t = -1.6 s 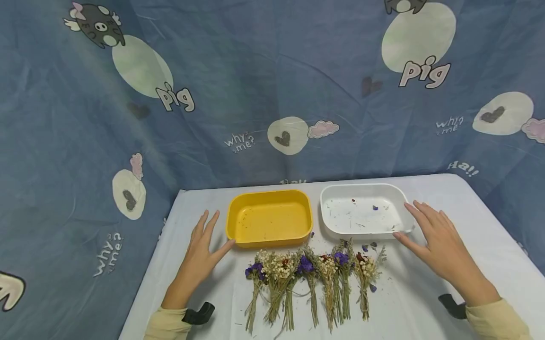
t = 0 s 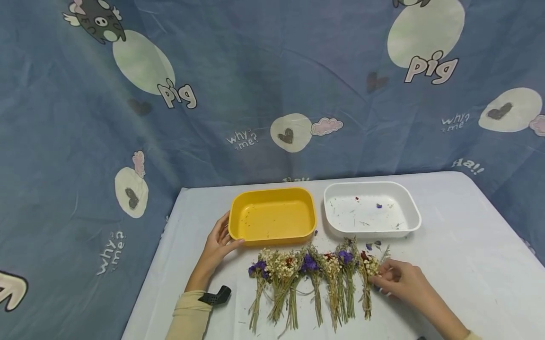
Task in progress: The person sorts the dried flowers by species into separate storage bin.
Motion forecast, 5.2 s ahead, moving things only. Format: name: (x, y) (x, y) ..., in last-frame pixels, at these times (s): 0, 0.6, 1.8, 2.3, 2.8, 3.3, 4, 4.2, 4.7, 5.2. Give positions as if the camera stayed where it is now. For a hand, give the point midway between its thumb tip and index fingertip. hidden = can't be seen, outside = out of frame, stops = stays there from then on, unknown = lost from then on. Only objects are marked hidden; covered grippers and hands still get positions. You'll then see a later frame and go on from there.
cream and red dried flower bunch: (367, 280) (370, 279) (378, 276) (384, 275) (386, 275) (384, 269) (352, 247) (342, 239) (312, 221) (291, 213)
right hand: (364, 278) (366, 276) (371, 281) (378, 278) (380, 276) (379, 269) (348, 244) (338, 237) (309, 223) (286, 214)

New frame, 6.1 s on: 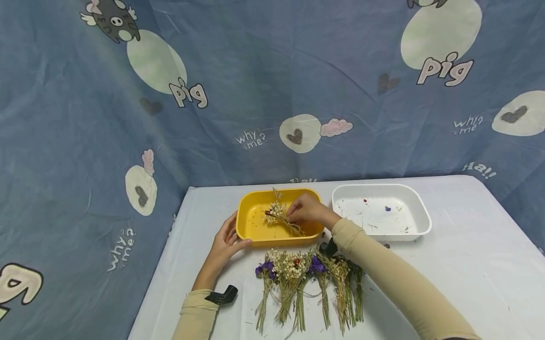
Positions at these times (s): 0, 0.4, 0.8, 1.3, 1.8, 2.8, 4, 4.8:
right hand: (279, 218) (281, 221) (282, 217) (295, 205) (315, 225) (334, 274) (333, 285) (335, 278)

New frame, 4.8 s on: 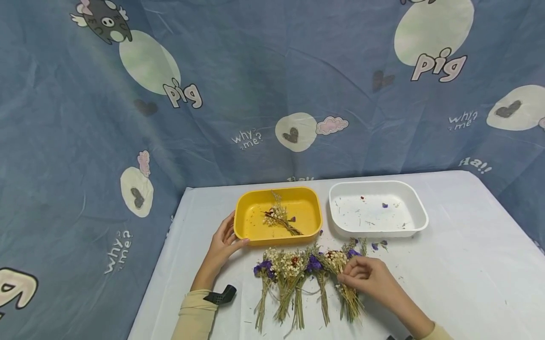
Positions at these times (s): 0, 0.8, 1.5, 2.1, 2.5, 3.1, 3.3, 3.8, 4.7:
cream and red dried flower bunch: (344, 280) (348, 270) (352, 265) (353, 257) (343, 249) (327, 237) (323, 228) (313, 215) (293, 210)
right hand: (333, 276) (342, 269) (346, 264) (347, 256) (337, 250) (322, 237) (318, 228) (306, 214) (286, 211)

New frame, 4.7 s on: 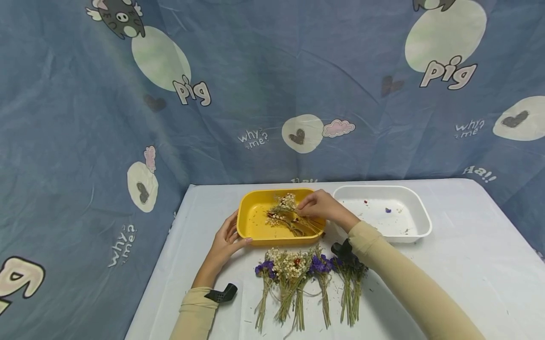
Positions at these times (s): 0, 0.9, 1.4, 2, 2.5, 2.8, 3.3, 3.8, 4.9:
cream and red dried flower bunch: (297, 212) (287, 215) stops
right hand: (289, 212) (283, 218) (283, 216) (286, 207) (293, 220) (295, 234) (295, 265) (285, 292) (283, 293)

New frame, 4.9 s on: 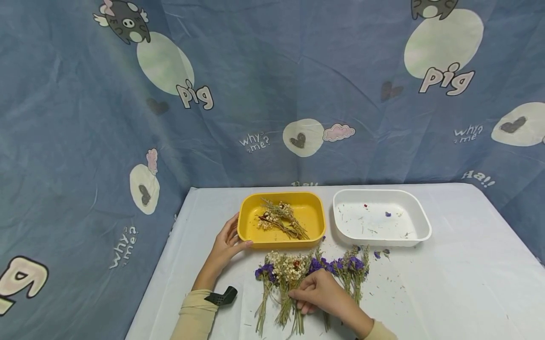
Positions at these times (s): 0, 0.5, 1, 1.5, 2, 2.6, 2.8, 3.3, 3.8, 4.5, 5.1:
cream and red dried flower bunch: (291, 287) (294, 285) (297, 281) (299, 279) (299, 276) (303, 271) (304, 269) (308, 259) (311, 245) (308, 229) (301, 217)
right hand: (283, 296) (286, 293) (290, 289) (293, 285) (294, 279) (299, 272) (300, 270) (303, 260) (306, 245) (303, 227) (296, 217)

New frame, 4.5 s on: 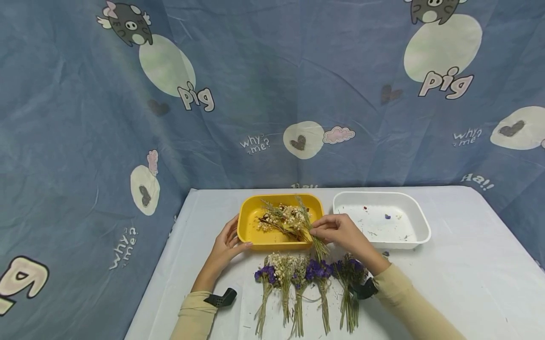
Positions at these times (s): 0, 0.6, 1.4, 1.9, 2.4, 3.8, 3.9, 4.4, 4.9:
cream and red dried flower bunch: (307, 231) (301, 219) (297, 217) (297, 217) (295, 219) stops
right hand: (303, 229) (296, 219) stops

